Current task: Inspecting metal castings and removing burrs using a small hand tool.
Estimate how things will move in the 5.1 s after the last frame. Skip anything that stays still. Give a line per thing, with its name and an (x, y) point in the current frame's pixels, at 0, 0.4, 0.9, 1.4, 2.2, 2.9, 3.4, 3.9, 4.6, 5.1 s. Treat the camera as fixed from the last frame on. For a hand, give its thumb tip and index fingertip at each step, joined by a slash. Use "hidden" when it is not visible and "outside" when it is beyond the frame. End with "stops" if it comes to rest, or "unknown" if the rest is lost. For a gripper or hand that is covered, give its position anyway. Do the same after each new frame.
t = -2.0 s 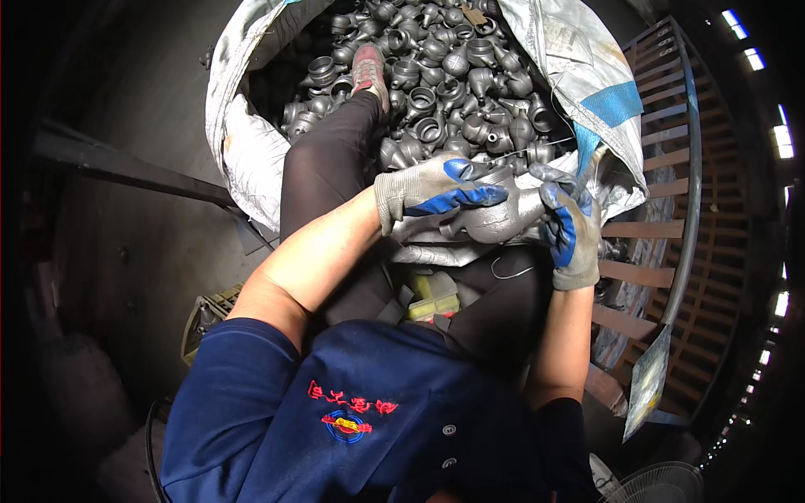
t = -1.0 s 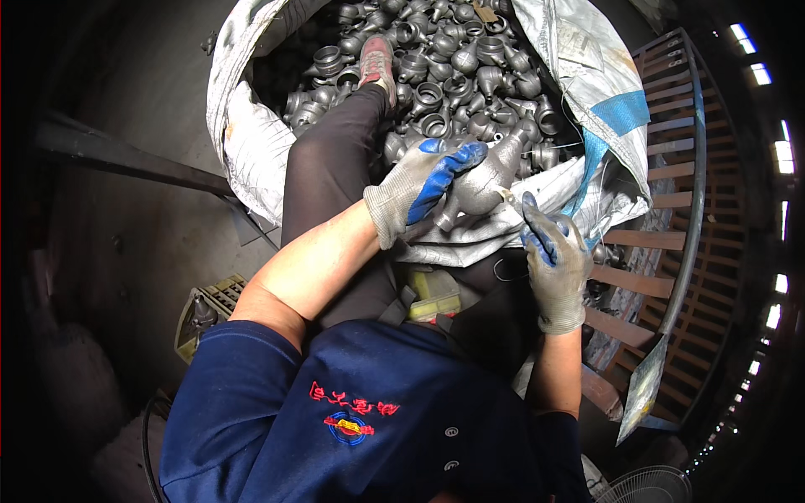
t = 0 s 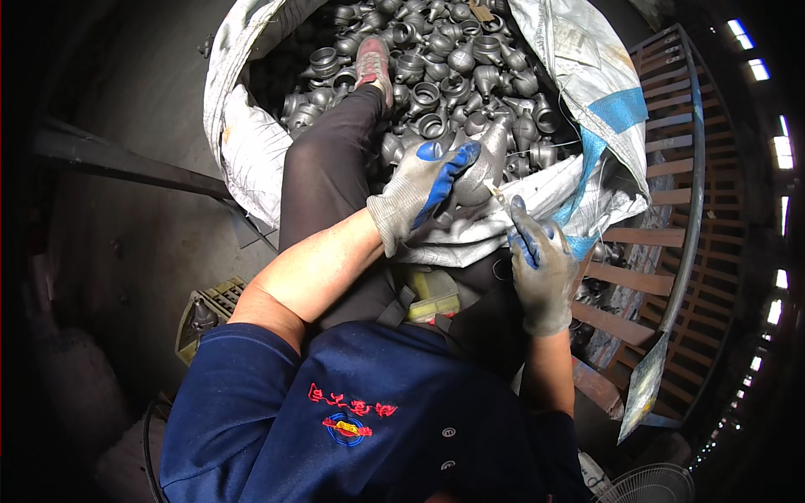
grey metal casting: (478, 170) (480, 167) (480, 169) (479, 170) (487, 182) (511, 198) (511, 189) (493, 195) (497, 221) (727, 266)
small metal deburring tool: (501, 199) (501, 195) (507, 197) (500, 202) (561, 218) (590, 213) (577, 219) (564, 224) (532, 232) (513, 236)
left hand: (472, 149)/(468, 171) (478, 155)/(466, 172) (475, 152)/(465, 170) (473, 155)/(474, 164) (487, 174)/(490, 159) (507, 190)/(489, 166) (480, 155)/(483, 143) (474, 146)/(476, 145) (489, 182)/(493, 175) (740, 230)/(731, 226)
right hand: (519, 240)/(521, 212) (517, 237)/(520, 211) (519, 240)/(523, 211) (516, 242)/(521, 211) (528, 226)/(533, 200) (564, 202)/(552, 194) (559, 217)/(549, 204) (546, 231)/(544, 228) (547, 245)/(532, 249) (486, 254)/(483, 235)

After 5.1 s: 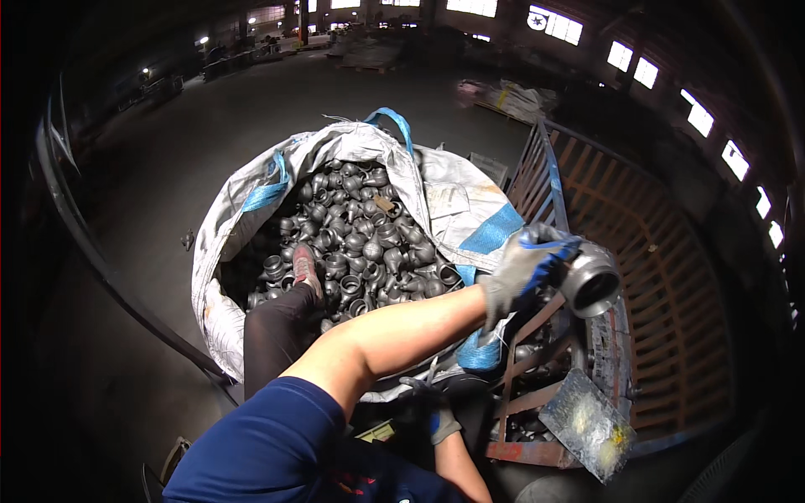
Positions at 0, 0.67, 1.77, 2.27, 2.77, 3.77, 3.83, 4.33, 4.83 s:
grey metal casting: hidden hidden hidden (390, 312) (394, 313) (369, 318) (372, 315) (399, 318) (384, 302)
small metal deburring tool: (431, 372) hidden (434, 393) hidden hidden (412, 350) (417, 353) hidden hidden
left hand: (572, 241)/(567, 247) (478, 311)/(478, 306) (354, 341)/(357, 337) (370, 293)/(377, 290) (353, 305)/(362, 298) (348, 294)/(367, 292) (350, 294)/(366, 291) (368, 293)/(390, 291) (355, 289)/(357, 284)
right hand: (411, 392)/(406, 379) (429, 387)/(423, 379) (423, 396)/(412, 397) (436, 350)/(422, 347) (442, 316)/(437, 307) (387, 363)/(384, 354) (389, 362)/(389, 350) (439, 354)/(438, 345) (384, 327)/(376, 327)

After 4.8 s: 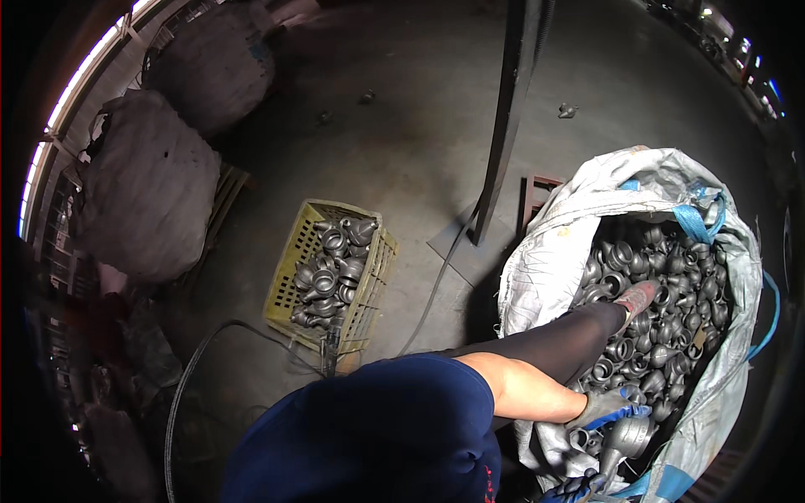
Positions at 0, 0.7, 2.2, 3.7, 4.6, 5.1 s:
grey metal casting: (626, 438) (614, 444) (594, 450) (581, 467) (610, 449) (605, 447)
small metal deburring tool: hidden (594, 498) outside (613, 496) (588, 464) (588, 463)
left hand: (643, 417)/(644, 405) (625, 421)/(634, 414) (599, 425)/(619, 424) (586, 460)/(598, 464) (625, 433)/(623, 441) (614, 439)/(615, 439)
right hand: (600, 436)/(598, 423) (587, 486)/(588, 480) (573, 487)/(585, 485) (595, 486)/(609, 476) (559, 487)/(580, 481) (559, 488)/(580, 481)

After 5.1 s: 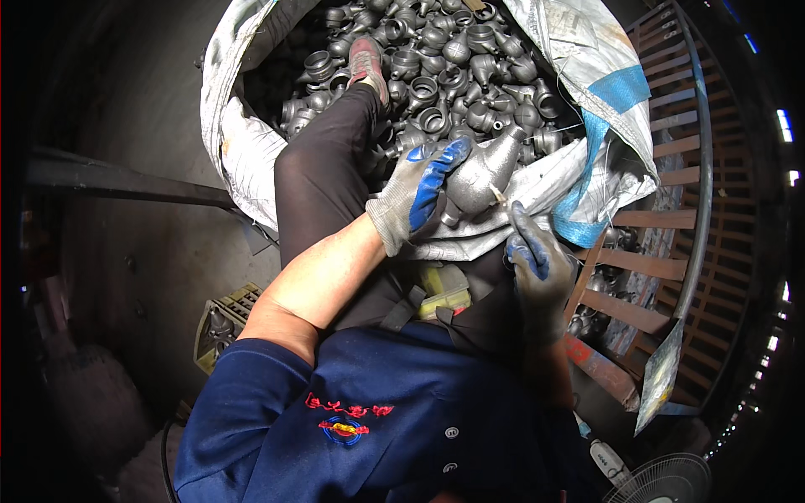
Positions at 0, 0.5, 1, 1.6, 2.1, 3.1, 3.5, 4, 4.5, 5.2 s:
grey metal casting: (482, 176) (492, 183) (495, 177) (489, 163) (492, 165) (495, 182) (496, 189) (499, 207) (521, 193) (486, 192)
small metal deburring tool: (502, 199) (535, 206) (558, 189) (512, 192) (509, 191) (559, 200) (548, 182) (573, 159) (592, 192) (561, 207)
left hand: (473, 162)/(482, 157) (474, 175)/(485, 155) (467, 155)/(487, 160) (477, 189)/(488, 180) (486, 197)/(494, 175) (495, 197)/(492, 184) (494, 197)/(499, 182) (503, 176)/(511, 168) (493, 192)/(496, 168) (463, 145)/(471, 152)
right hand: (518, 246)/(521, 218) (504, 207)/(532, 172) (529, 203)/(540, 174) (521, 241)/(528, 202) (520, 231)/(525, 202) (536, 219)/(541, 196) (538, 200)/(535, 180) (540, 179)/(539, 166) (572, 188)/(567, 185) (538, 210)/(532, 203)

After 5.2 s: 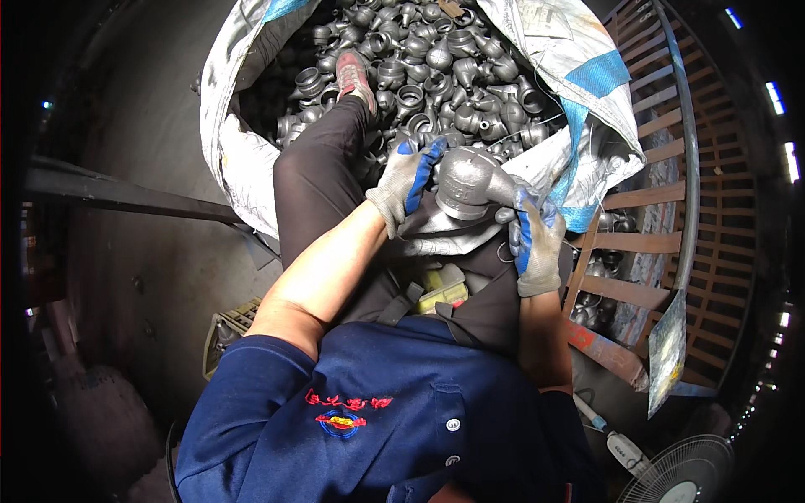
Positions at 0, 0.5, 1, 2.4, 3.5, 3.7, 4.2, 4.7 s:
grey metal casting: (472, 182) (480, 179) (724, 234) hidden hidden hidden hidden hidden
grey metal casting: (410, 99) hidden hidden (413, 103) (422, 152) (447, 152) (453, 171) (467, 170)
small metal deburring tool: (546, 190) hidden hidden (498, 239) (482, 233) (489, 228) (520, 193) hidden
left hand: (446, 141)/(454, 147) (469, 140)/(467, 136) (732, 215)/(731, 217) (415, 114)/(404, 97) (410, 144)/(407, 146) (442, 123)/(444, 128) (453, 157)/(446, 149) (441, 112)/(462, 122)
right hand: (523, 194)/(517, 189) (536, 203)/(515, 197) (475, 248)/(475, 240) (488, 253)/(472, 251) (475, 248)/(459, 241) (481, 243)/(466, 235) (502, 195)/(503, 179) (514, 188)/(504, 184)

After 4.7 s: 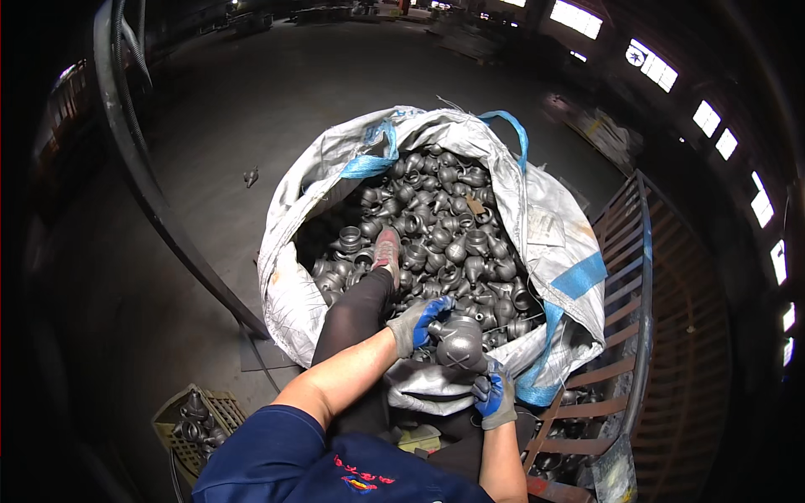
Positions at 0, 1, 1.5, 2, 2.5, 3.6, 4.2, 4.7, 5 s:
grey metal casting: (459, 346) (467, 332) (466, 328) (468, 334) (473, 330) (472, 323) (479, 333) (471, 359) (468, 344)
small metal deburring tool: hidden hidden (511, 354) (514, 363) (531, 354) (526, 355) (523, 358) (529, 344) (519, 329)
left hand: (451, 300)/(463, 309) (458, 303)/(466, 283) (451, 324)/(466, 301) (456, 314)/(463, 292) (463, 301)/(471, 293) (455, 297)/(471, 301) (466, 307)/(472, 300) (469, 357)/(476, 346) (461, 348)/(467, 335)
right hand: (493, 363)/(486, 359) (499, 354)/(491, 356) (484, 361)/(495, 341) (493, 369)/(503, 349) (506, 359)/(504, 354) (486, 359)/(496, 351) (512, 360)/(502, 355) (511, 358)/(504, 357) (514, 354)/(510, 340)

